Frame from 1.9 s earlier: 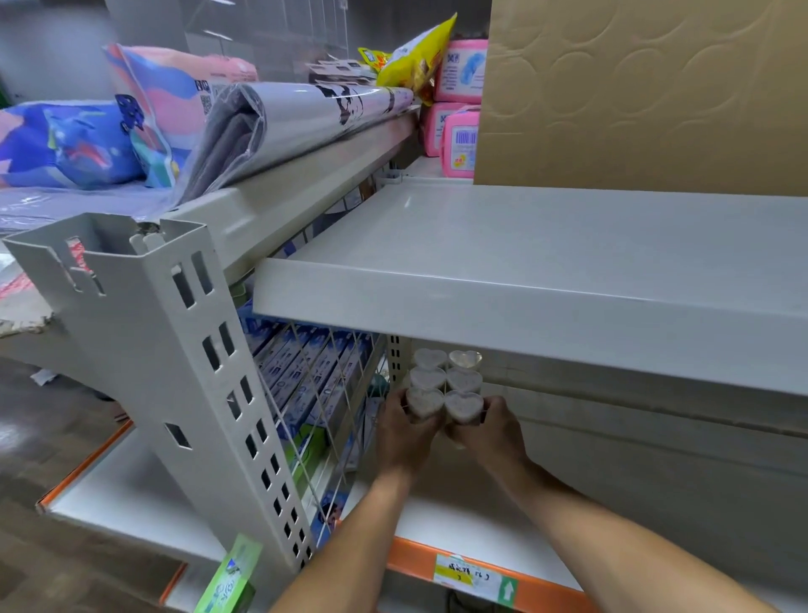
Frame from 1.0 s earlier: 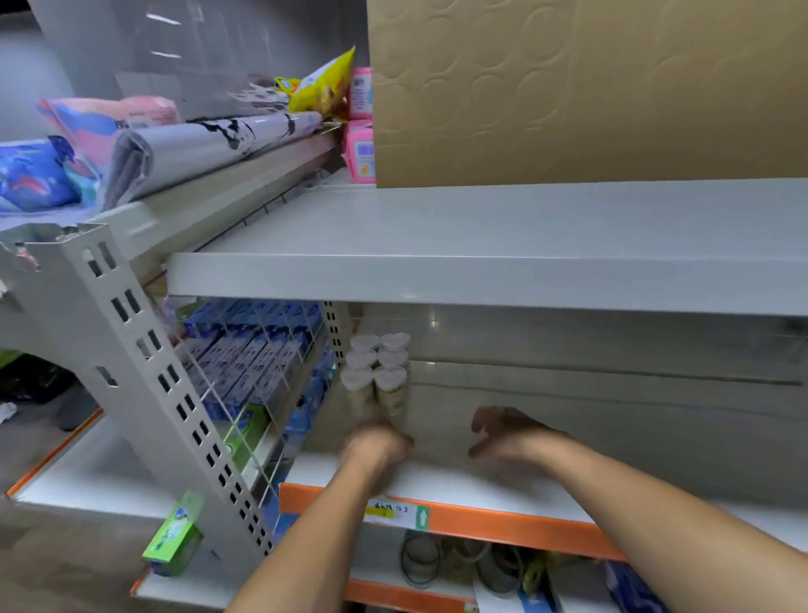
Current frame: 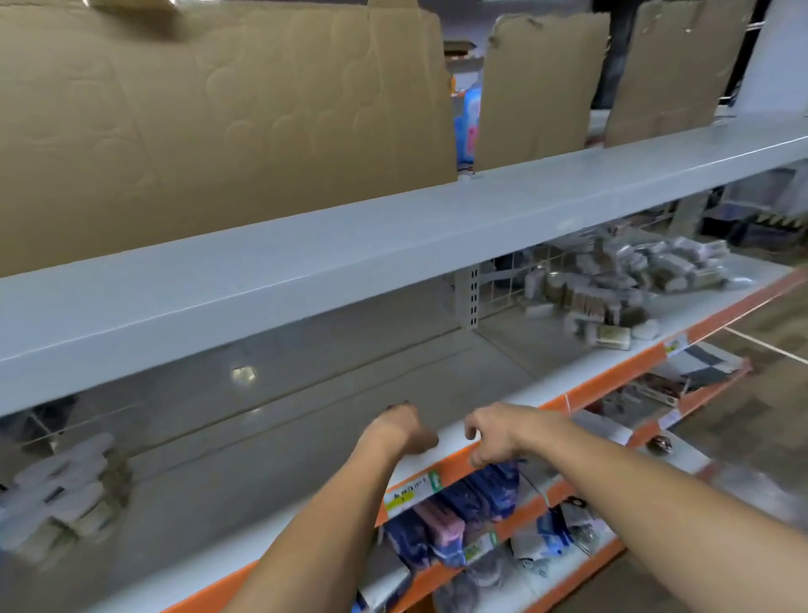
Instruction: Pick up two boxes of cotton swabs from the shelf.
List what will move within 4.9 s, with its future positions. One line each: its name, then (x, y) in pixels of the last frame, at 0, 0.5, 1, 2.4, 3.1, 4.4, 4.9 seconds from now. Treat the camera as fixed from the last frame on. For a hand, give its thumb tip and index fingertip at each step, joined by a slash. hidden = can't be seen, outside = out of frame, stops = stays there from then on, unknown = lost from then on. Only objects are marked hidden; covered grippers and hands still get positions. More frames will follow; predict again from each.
left hand: (429, 436)/(418, 434) (533, 390)/(515, 386) (598, 378)/(579, 368) (722, 299)/(706, 296) (706, 272)/(692, 269) (694, 275)/(673, 272) (710, 268)/(675, 286)
right hand: (472, 463)/(469, 437) (555, 407)/(556, 384) (618, 394)/(628, 385) (765, 311)/(749, 303) (728, 278)/(710, 269) (723, 254)/(704, 252) (725, 265)/(711, 267)

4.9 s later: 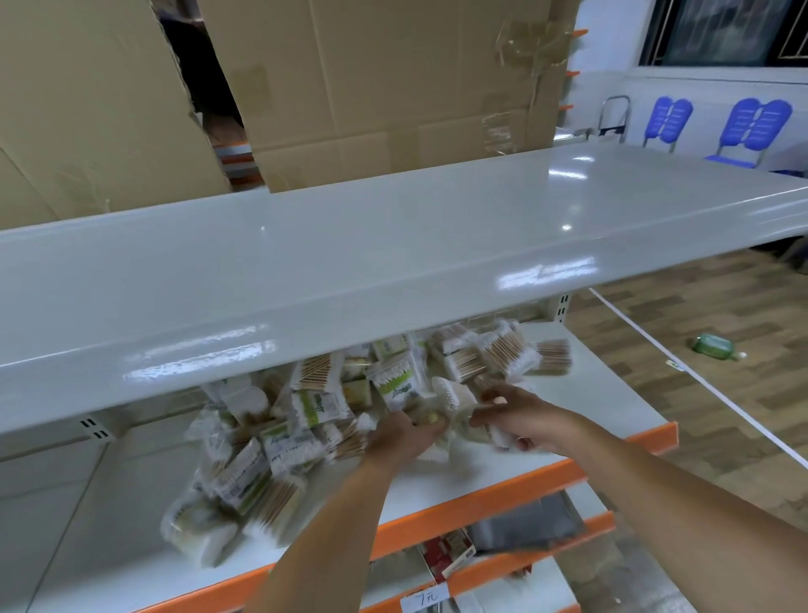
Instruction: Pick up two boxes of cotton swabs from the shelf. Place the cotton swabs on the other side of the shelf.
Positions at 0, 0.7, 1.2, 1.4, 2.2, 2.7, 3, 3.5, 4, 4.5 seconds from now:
heart-shaped cotton swab box: (429, 426) (381, 432) (271, 473) (211, 510) outside outside outside outside outside outside
heart-shaped cotton swab box: (481, 423) (439, 416) (330, 435) (269, 457) outside outside outside outside outside outside
left hand: (457, 420)/(431, 421) (397, 435)/(378, 444) (287, 483)/(273, 481) (227, 508)/(205, 509) outside outside outside outside outside outside
right hand: (472, 423)/(476, 410) (424, 423)/(434, 388) (311, 444)/(321, 411) (250, 471)/(258, 432) outside outside outside outside outside outside

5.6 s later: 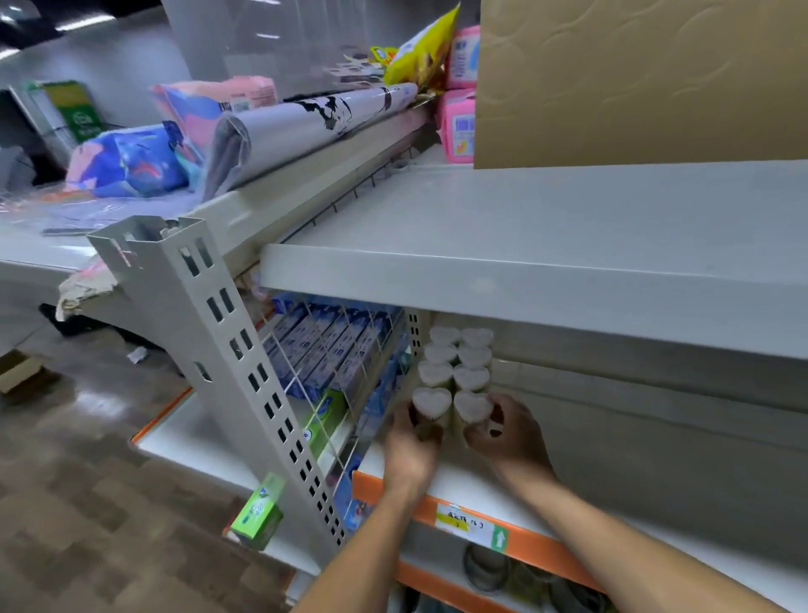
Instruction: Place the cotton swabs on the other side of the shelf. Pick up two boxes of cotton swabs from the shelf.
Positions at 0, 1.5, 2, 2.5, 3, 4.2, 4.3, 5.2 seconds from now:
left hand: (438, 429)/(423, 404) (427, 473)/(406, 448) (584, 554)/(566, 535) outside outside unknown
right hand: (469, 430)/(481, 402) (528, 480)/(539, 455) (685, 611)/(683, 568) outside outside unknown

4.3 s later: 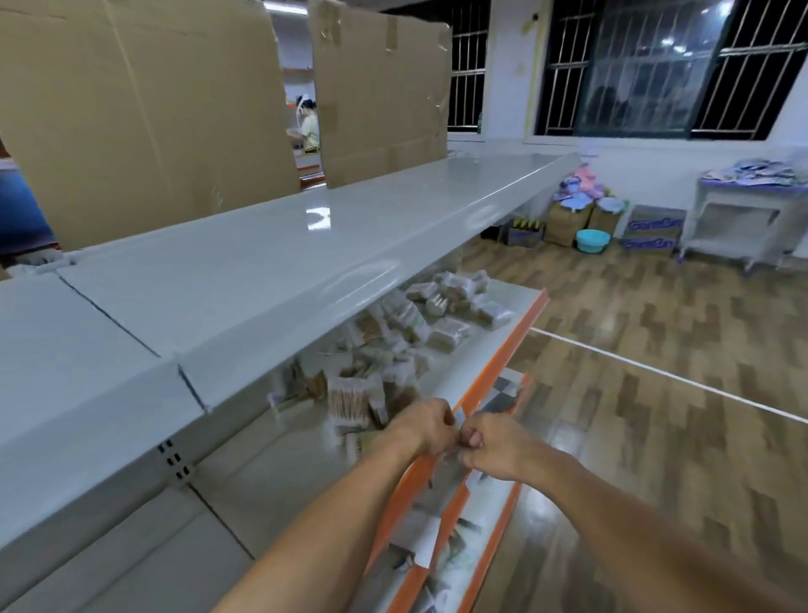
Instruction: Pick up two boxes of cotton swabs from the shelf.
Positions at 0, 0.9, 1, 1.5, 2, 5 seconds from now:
left hand: (458, 430)/(449, 418) (454, 348)/(438, 344) (451, 341)/(436, 337) (420, 312)/(420, 313) (417, 305)/(409, 307) (422, 285)/(421, 286)
right hand: (466, 453)/(468, 451) (479, 359)/(470, 351) (476, 350)/(467, 344) (464, 318)/(456, 312) (452, 301)/(435, 297) (467, 278)/(457, 283)

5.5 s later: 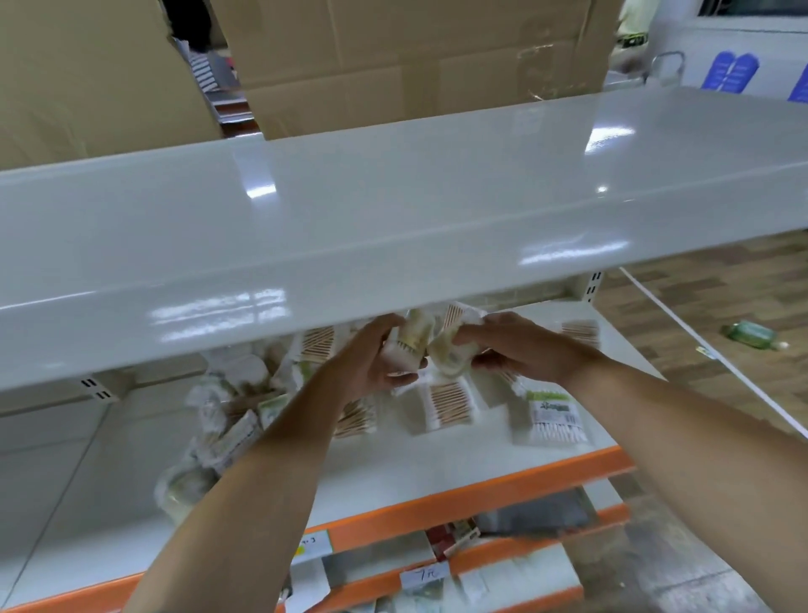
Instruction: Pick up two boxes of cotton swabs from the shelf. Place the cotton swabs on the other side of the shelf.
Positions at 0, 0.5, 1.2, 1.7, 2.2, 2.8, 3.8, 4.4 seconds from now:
heart-shaped cotton swab box: (409, 341) (383, 358) (338, 375) (183, 423) outside outside outside outside
heart-shaped cotton swab box: (453, 350) (436, 354) (389, 361) (238, 404) outside outside outside outside
left hand: (409, 325)/(419, 334) (381, 348)/(377, 348) (337, 372)/(339, 365) (180, 419)/(165, 389) outside outside outside outside
right hand: (454, 342)/(454, 347) (425, 353)/(429, 341) (369, 352)/(384, 355) (211, 400)/(242, 402) outside outside outside outside

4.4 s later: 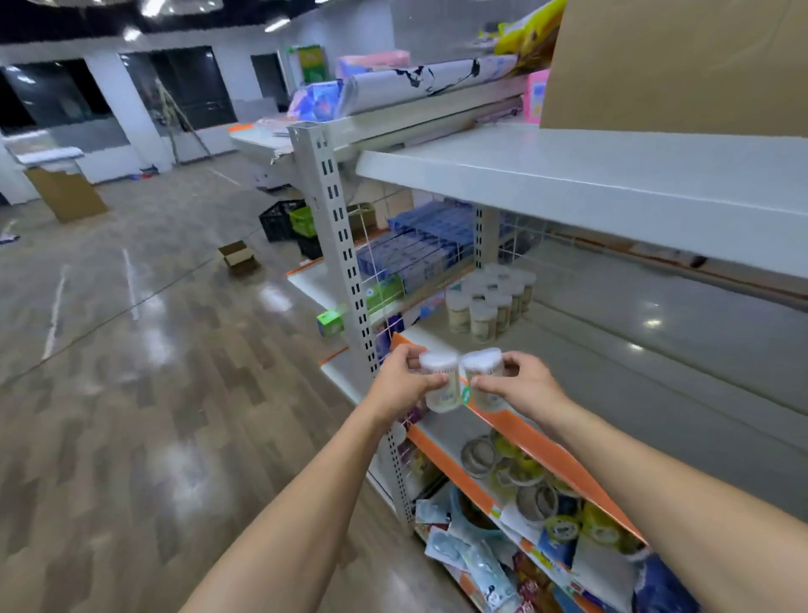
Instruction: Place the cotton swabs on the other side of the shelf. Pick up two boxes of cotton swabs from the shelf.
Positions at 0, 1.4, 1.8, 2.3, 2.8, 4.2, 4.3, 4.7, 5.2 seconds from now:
heart-shaped cotton swab box: (441, 379) (438, 319) (439, 317) (438, 319) (438, 319) hidden hidden hidden hidden
heart-shaped cotton swab box: (485, 377) (464, 332) (465, 332) (463, 331) (463, 331) hidden hidden hidden hidden
left hand: (446, 379)/(426, 354) (439, 324)/(438, 301) (442, 322)/(442, 299) (435, 336)/(429, 309) (438, 367)/(433, 365) outside outside outside unknown
right hand: (471, 383)/(486, 367) (451, 336)/(465, 331) (451, 333)/(475, 333) (452, 342)/(496, 338) (492, 388)/(513, 390) outside outside unknown

